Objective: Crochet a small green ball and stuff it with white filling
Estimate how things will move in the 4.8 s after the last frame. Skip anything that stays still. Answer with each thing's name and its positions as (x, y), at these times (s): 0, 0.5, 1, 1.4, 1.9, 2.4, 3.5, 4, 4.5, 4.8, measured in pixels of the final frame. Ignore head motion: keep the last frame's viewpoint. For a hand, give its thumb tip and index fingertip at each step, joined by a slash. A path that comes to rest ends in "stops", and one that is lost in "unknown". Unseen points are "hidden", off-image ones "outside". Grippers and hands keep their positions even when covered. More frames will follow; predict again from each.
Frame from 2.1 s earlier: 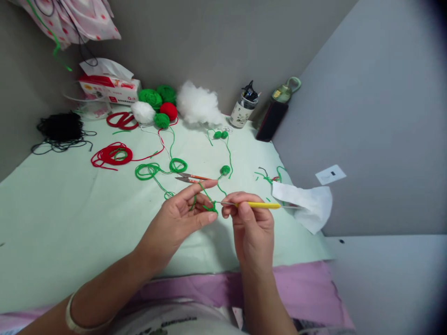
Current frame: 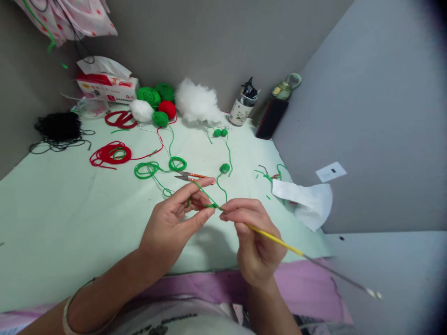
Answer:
yellow-handled crochet hook: (275, 240) (241, 262) (265, 209) (251, 235) (265, 211) (265, 208) (259, 202) (264, 209) (262, 204) (260, 197)
left hand: (216, 206)/(214, 182) (222, 201)/(222, 186) (224, 212)/(222, 185) (221, 202)/(225, 189) (220, 204)/(223, 186) (222, 205)/(224, 192) (220, 208)/(229, 193) (226, 208)/(224, 189) (221, 204)/(223, 191) (219, 201)/(220, 195)
right hand: (236, 221)/(226, 219) (222, 225)/(212, 217) (243, 205)/(234, 207) (226, 214)/(219, 208) (242, 205)/(236, 206) (246, 202)/(237, 205) (248, 197)/(241, 201) (238, 202)/(232, 202) (245, 198)/(238, 201) (249, 194)/(240, 202)

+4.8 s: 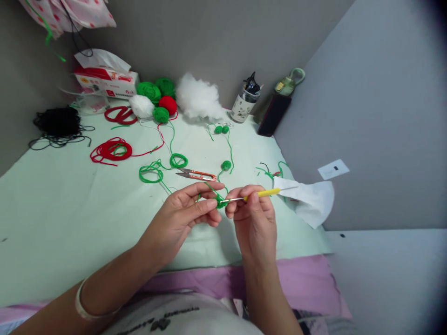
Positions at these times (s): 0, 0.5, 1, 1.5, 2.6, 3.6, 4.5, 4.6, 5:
yellow-handled crochet hook: (263, 194) (267, 241) (270, 214) (275, 212) (256, 208) (242, 159) (221, 164) (223, 164) (231, 165)
small green crochet piece with working yarn: (221, 202) (219, 201) (222, 204) (213, 198) (220, 200) (223, 159) (205, 166) stops
left hand: (221, 197)/(222, 191) (225, 204)/(223, 181) (227, 202)/(229, 186) (223, 198)/(225, 188) (230, 204)/(224, 180) (220, 160)/(220, 146) (203, 164)/(206, 151) (201, 164)/(205, 151) (203, 165)/(206, 155)
right hand: (252, 190)/(242, 198) (232, 216)/(221, 210) (246, 202)/(238, 203) (247, 203)/(241, 200) (229, 201)/(228, 197) (227, 157)/(227, 156) (206, 164)/(212, 166) (205, 164)/(212, 166) (210, 166)/(217, 165)

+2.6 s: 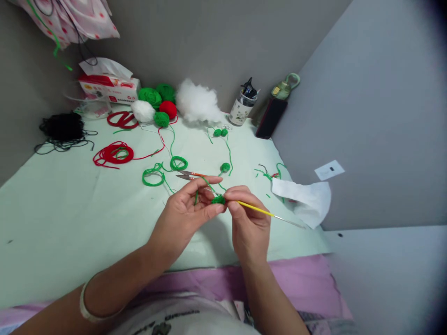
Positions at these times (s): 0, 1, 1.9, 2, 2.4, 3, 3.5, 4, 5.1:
yellow-handled crochet hook: (253, 207) (239, 162) (220, 167) (221, 166) (229, 167) (225, 178) (206, 193) (188, 192) (177, 205)
small green crochet piece with working yarn: (219, 200) (222, 162) (205, 169) (204, 168) (207, 170) (200, 171) (194, 166) (196, 174) (201, 182)
left hand: (228, 204)/(223, 181) (219, 163)/(219, 150) (203, 167)/(205, 154) (201, 166)/(204, 154) (203, 168)/(205, 158) (203, 169)/(204, 161) (198, 160)/(203, 165) (203, 168)/(202, 171) (206, 183)/(198, 185)
right hand: (228, 201)/(226, 198) (225, 160)/(226, 159) (206, 167)/(211, 168) (205, 167)/(211, 168) (209, 168)/(216, 167) (206, 172)/(202, 173) (207, 180)/(187, 171) (199, 176)/(195, 176) (202, 170)/(209, 176)

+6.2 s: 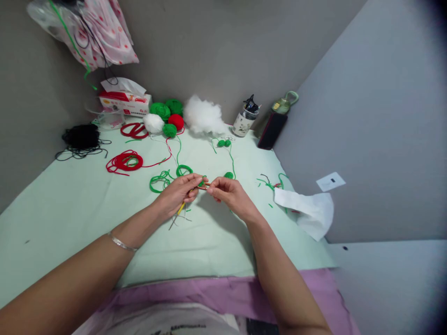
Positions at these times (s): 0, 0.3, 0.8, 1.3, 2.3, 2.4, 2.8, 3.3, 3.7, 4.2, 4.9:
yellow-handled crochet hook: (180, 209) (182, 210) (185, 211) (192, 202) (192, 207) (194, 205) (196, 203) (195, 203) (195, 209) (200, 214) (201, 211)
small green crochet piece with working yarn: (202, 183) (204, 187) (206, 187) (203, 185) (208, 183) (207, 182) (204, 182) (203, 180) (205, 187) (207, 191) (205, 184)
left hand: (208, 177)/(205, 184) (210, 182)/(207, 187) (210, 191)/(205, 190) (207, 184)/(201, 184) (211, 192)/(208, 190) (211, 188)/(210, 188) (204, 180)/(205, 182) (205, 180)/(205, 179) (205, 187)/(202, 188) stops
right hand: (207, 188)/(213, 195) (210, 198)/(217, 203) (210, 182)/(211, 190) (215, 178)/(213, 185) (211, 180)/(210, 185) (209, 181)/(208, 187) (205, 185)/(201, 191) (206, 184)/(201, 187) (208, 184)/(205, 186) (205, 187)/(208, 189) (206, 189)/(208, 188)

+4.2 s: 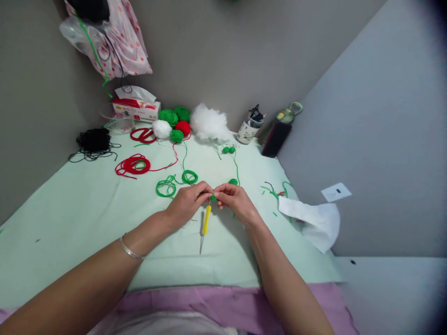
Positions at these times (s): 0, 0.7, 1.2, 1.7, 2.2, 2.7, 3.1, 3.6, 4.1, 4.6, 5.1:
yellow-handled crochet hook: (206, 221) (208, 217) (209, 216) (208, 214) (207, 217) (195, 214) (195, 215) (193, 217) (203, 220) (210, 219) (208, 220)
left hand: (212, 195)/(212, 198) (214, 192)/(210, 194) (216, 192)/(212, 195) (215, 191)/(213, 192) (214, 192)/(211, 194) (211, 192)/(206, 191) (211, 193)/(212, 192) (211, 185)/(212, 183) (213, 191)/(212, 187) (214, 189)/(210, 192) (212, 186)/(212, 189)

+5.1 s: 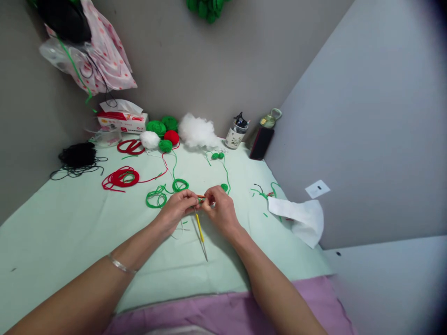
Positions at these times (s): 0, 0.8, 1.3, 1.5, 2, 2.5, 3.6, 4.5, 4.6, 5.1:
yellow-handled crochet hook: (200, 228) (196, 223) (193, 220) (193, 219) (194, 219) (193, 219) (238, 202) (251, 227) (252, 230) (249, 233)
small green crochet piece with working yarn: (201, 199) (197, 195) (194, 192) (192, 193) (193, 192) (192, 194) (209, 196) (222, 216) (224, 215) (223, 211)
orange thread snips: hidden (197, 200) (214, 189) (207, 192) (206, 194) (206, 193) (210, 185) stops
left hand: (201, 194)/(202, 196) (197, 194)/(190, 194) (191, 187)/(192, 187) (187, 183)/(191, 182) (188, 182)/(192, 181) (191, 188)/(192, 186) (209, 198)/(203, 200) (208, 193)/(189, 213) (217, 198)/(193, 232) (219, 222)/(220, 208)
right hand: (206, 202)/(207, 203) (200, 203)/(196, 198) (221, 197)/(218, 196) (211, 193)/(218, 200) (206, 195)/(205, 196) (207, 195)/(206, 196) (223, 195)/(213, 193) (225, 216)/(227, 216) stops

